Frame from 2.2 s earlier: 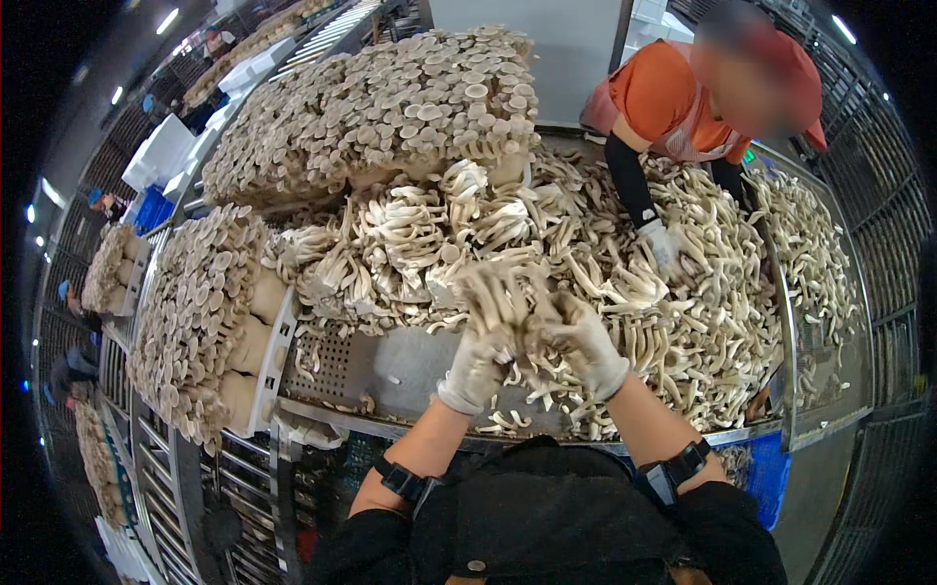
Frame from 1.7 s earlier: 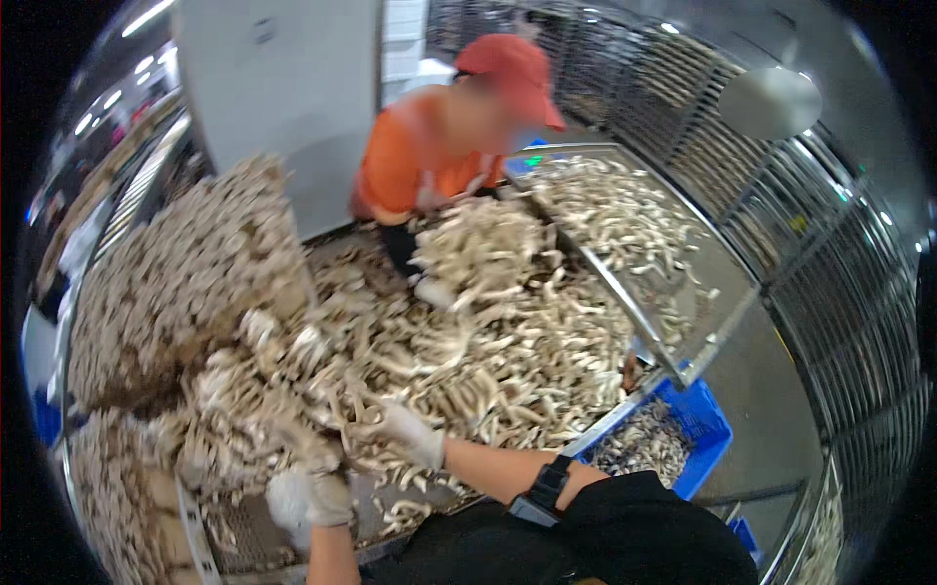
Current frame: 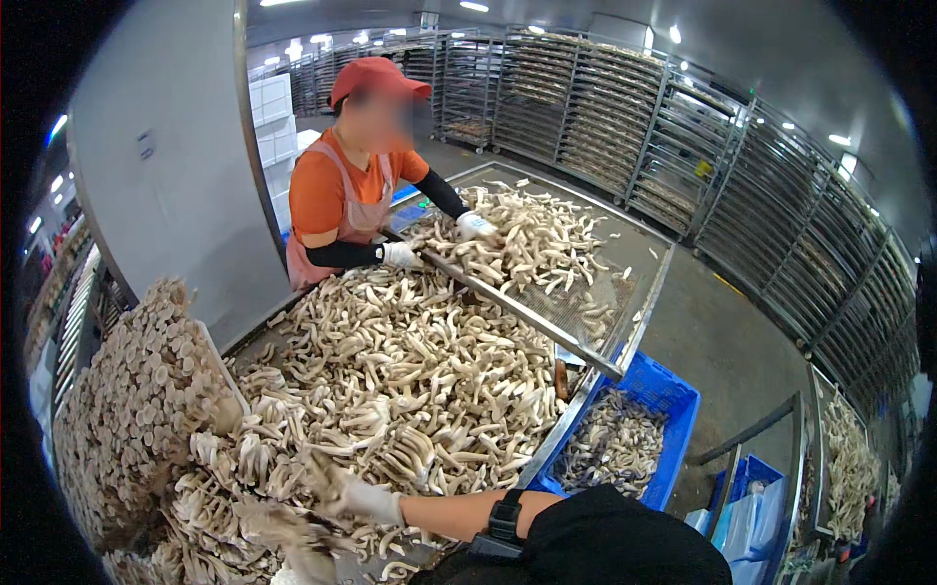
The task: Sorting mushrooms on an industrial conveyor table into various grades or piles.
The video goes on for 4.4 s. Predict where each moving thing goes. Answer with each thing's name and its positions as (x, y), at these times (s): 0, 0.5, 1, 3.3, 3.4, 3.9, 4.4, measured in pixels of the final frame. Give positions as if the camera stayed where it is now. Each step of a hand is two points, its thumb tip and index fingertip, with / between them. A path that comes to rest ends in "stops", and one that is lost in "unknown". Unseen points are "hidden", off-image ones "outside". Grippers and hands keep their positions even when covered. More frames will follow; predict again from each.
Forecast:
long-stemmed mushroom cluster: (410, 456) (410, 456) (410, 456) (410, 456) (410, 456) (410, 456) (392, 435)
left hand: (303, 533)/(309, 522) (332, 543)/(328, 532) (350, 559)/(345, 542) (426, 501)/(421, 478) (425, 494)/(418, 479) (402, 492)/(385, 482) (408, 448)/(386, 434)
right hand: (320, 509)/(314, 463) (323, 525)/(309, 481) (335, 539)/(323, 512) (434, 487)/(415, 483) (446, 480)/(429, 480) (434, 487)/(425, 479) (471, 471)/(448, 430)

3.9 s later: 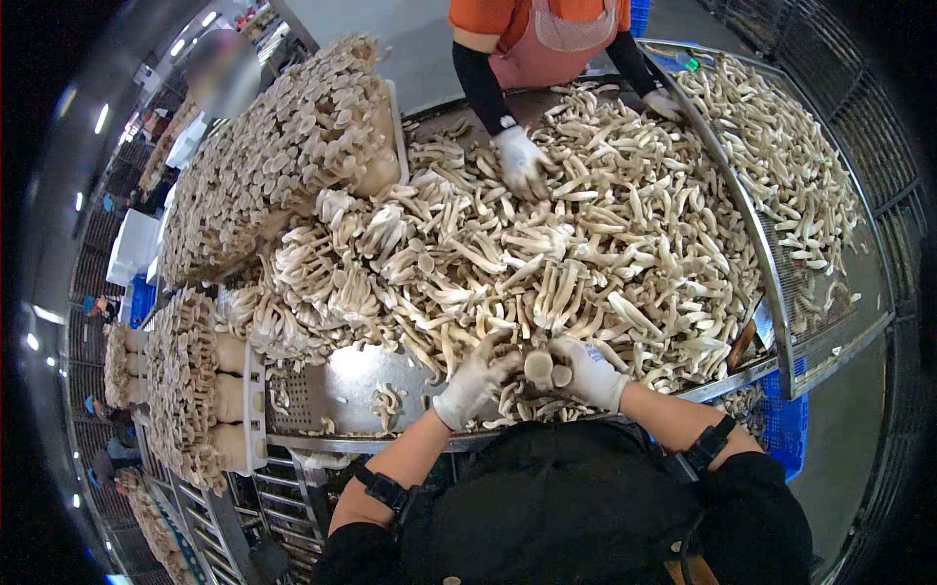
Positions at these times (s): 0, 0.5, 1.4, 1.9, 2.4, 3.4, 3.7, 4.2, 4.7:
long-stemmed mushroom cluster: (556, 292) (549, 279) (461, 294) (503, 306) (486, 304) (505, 300) hidden hidden hidden
left hand: (516, 351)/(507, 326) (557, 306)/(544, 274) (503, 342)/(493, 298) (509, 345)/(507, 307) (498, 339)/(499, 314) (516, 329)/(520, 300) (538, 286)/(517, 245) (402, 337)/(405, 329) (428, 319)/(423, 315)
right hand: (552, 365)/(550, 349) (600, 373)/(609, 313) (529, 330)/(537, 290) (530, 320)/(550, 253) (512, 323)/(534, 245) (530, 321)/(529, 262) (561, 267)/(575, 213) (557, 323)/(563, 298) (485, 275)/(496, 250)

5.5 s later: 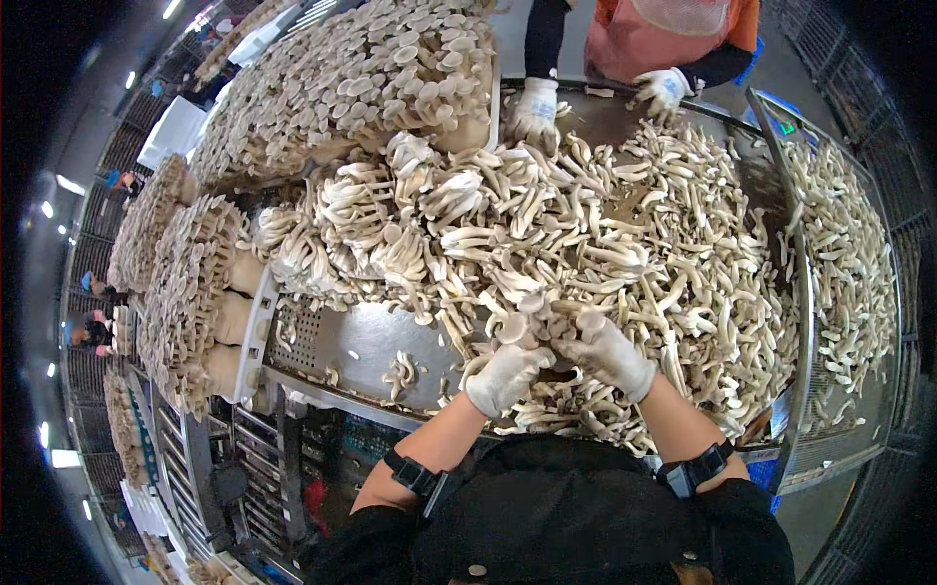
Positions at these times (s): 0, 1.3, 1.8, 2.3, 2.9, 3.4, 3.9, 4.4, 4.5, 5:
white-based mushroom cluster: (515, 284) (515, 307) (520, 317) (511, 319) (546, 332) hidden hidden hidden hidden hidden
beige mushroom cluster: hidden hidden hidden hidden hidden (595, 342) (551, 344) (547, 342) (558, 362) (552, 399)
left hand: (546, 357)/(550, 324) (471, 337)/(470, 319) (532, 345)/(513, 308) (516, 347)/(515, 325) (551, 345)/(556, 338) (576, 373)/(579, 316) (544, 370)/(550, 337) (541, 385)/(548, 370) (547, 386)/(551, 378) (557, 409)/(557, 404)
right hand: (566, 337)/(560, 302) (536, 313)/(532, 284) (553, 336)/(569, 314) (529, 357)/(550, 321) (586, 402)/(585, 387) (612, 376)/(621, 337) (578, 366)/(580, 343) (580, 372)/(578, 346) (577, 369)/(576, 345) (567, 385)/(566, 340)

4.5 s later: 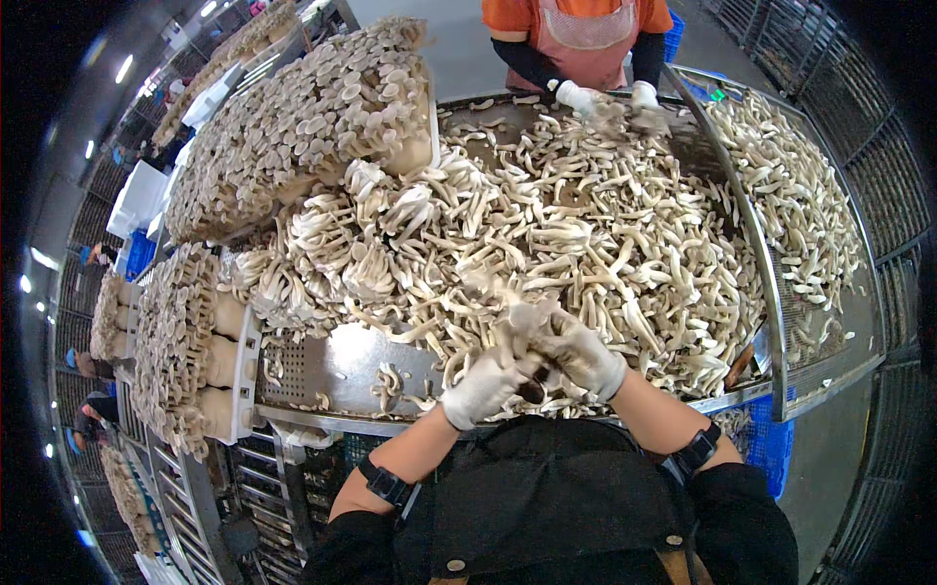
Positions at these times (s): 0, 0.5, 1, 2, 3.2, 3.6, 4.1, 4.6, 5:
beige mushroom cluster: (520, 331) (524, 369) hidden hidden hidden hidden hidden hidden hidden
small beige mushroom cluster: hidden hidden (459, 264) (496, 294) hidden hidden hidden hidden hidden
long-stemmed mushroom cluster: (559, 235) (559, 235) (559, 235) (559, 235) (556, 221) (522, 256) (514, 293) (519, 307) (534, 291)
left hand: (516, 356)/(519, 349) (531, 377)/(533, 378) (478, 288)/(463, 255) (506, 313)/(497, 279) (455, 280)/(469, 281) (517, 276)/(524, 267) (512, 308)/(514, 289) (527, 347)/(520, 303) (530, 335)/(526, 309)
right hand: (536, 329)/(531, 311) (532, 349)/(523, 312) (539, 328)/(538, 291) (532, 298)/(530, 273) (562, 238)/(566, 201) (536, 288)/(529, 253) (526, 319)/(521, 283) (531, 329)/(527, 301) (527, 320)/(529, 299)

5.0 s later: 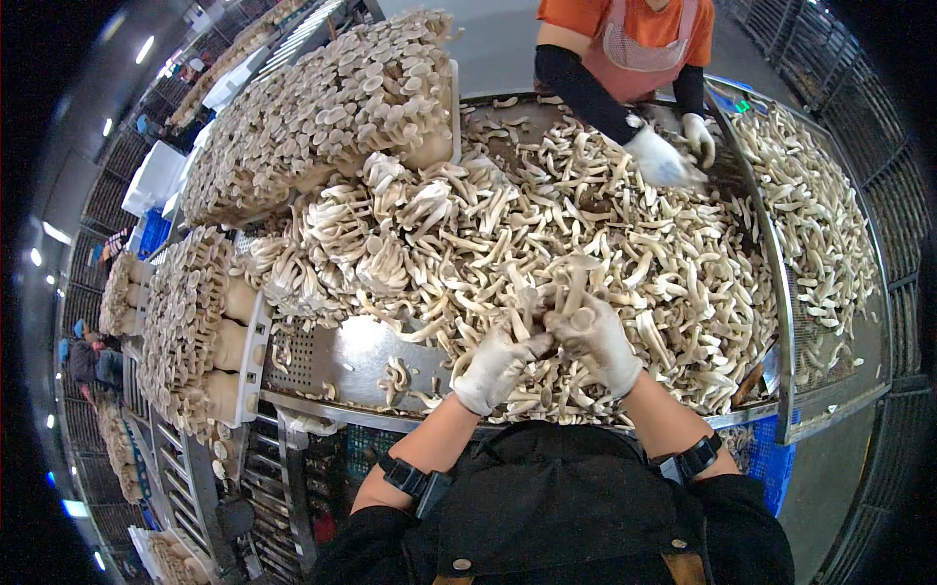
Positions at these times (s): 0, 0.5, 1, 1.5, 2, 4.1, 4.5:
large handful of loose mushrooms: hidden hidden hidden hidden hidden (441, 256) (541, 356)
left hand: (546, 340)/(543, 314) (539, 339)/(545, 322) (506, 317)/(503, 316) (539, 340)/(543, 314) (417, 340)/(404, 313) (447, 291)/(425, 239) (543, 362)/(545, 327)
right hand: (544, 325)/(547, 303) (551, 333)/(550, 301) (567, 276)/(572, 250) (538, 310)/(538, 273) (562, 310)/(560, 287) (460, 278)/(475, 238) (548, 371)/(542, 348)

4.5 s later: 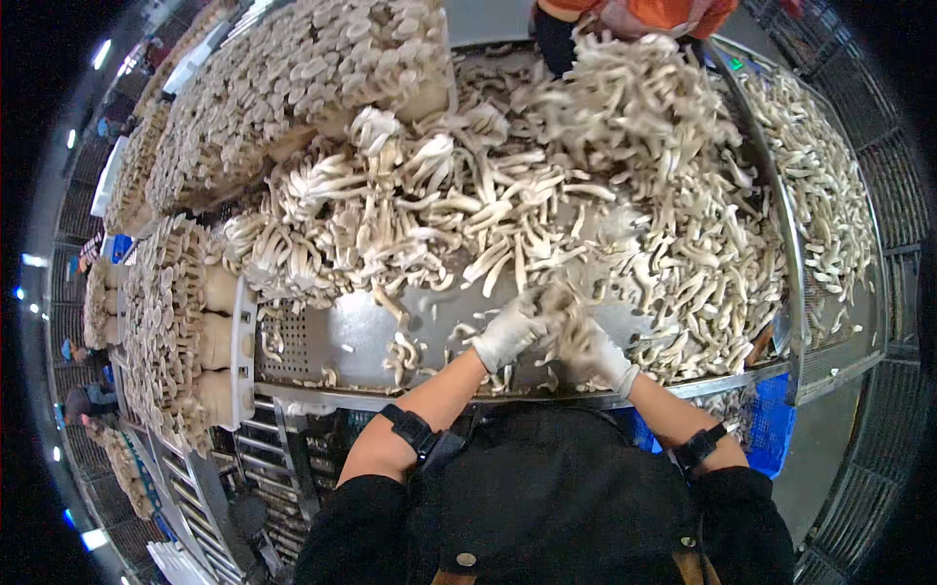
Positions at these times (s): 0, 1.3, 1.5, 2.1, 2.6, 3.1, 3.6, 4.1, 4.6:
large handful of loose mushrooms: (564, 319) (575, 328) (565, 329) (565, 301) (579, 300) (579, 309) (577, 301) hidden hidden
small clump of beige mushrooms: hidden hidden hidden hidden hidden hidden hidden (579, 261) (566, 308)
left hand: (570, 328)/(566, 288) (562, 339)/(555, 309) (541, 347)/(537, 331) (569, 313)/(577, 297) (577, 316)/(580, 307) (579, 327)/(576, 313) (558, 306)/(567, 304) (561, 323)/(552, 299) (574, 329)/(571, 315)
right hand: (570, 335)/(562, 310) (594, 334)/(592, 288) (620, 324)/(623, 277) (575, 309)/(570, 290) (589, 307)/(578, 279) (612, 286)/(593, 274) (591, 262)/(573, 243) (581, 267)/(585, 246) (557, 310)/(558, 296)

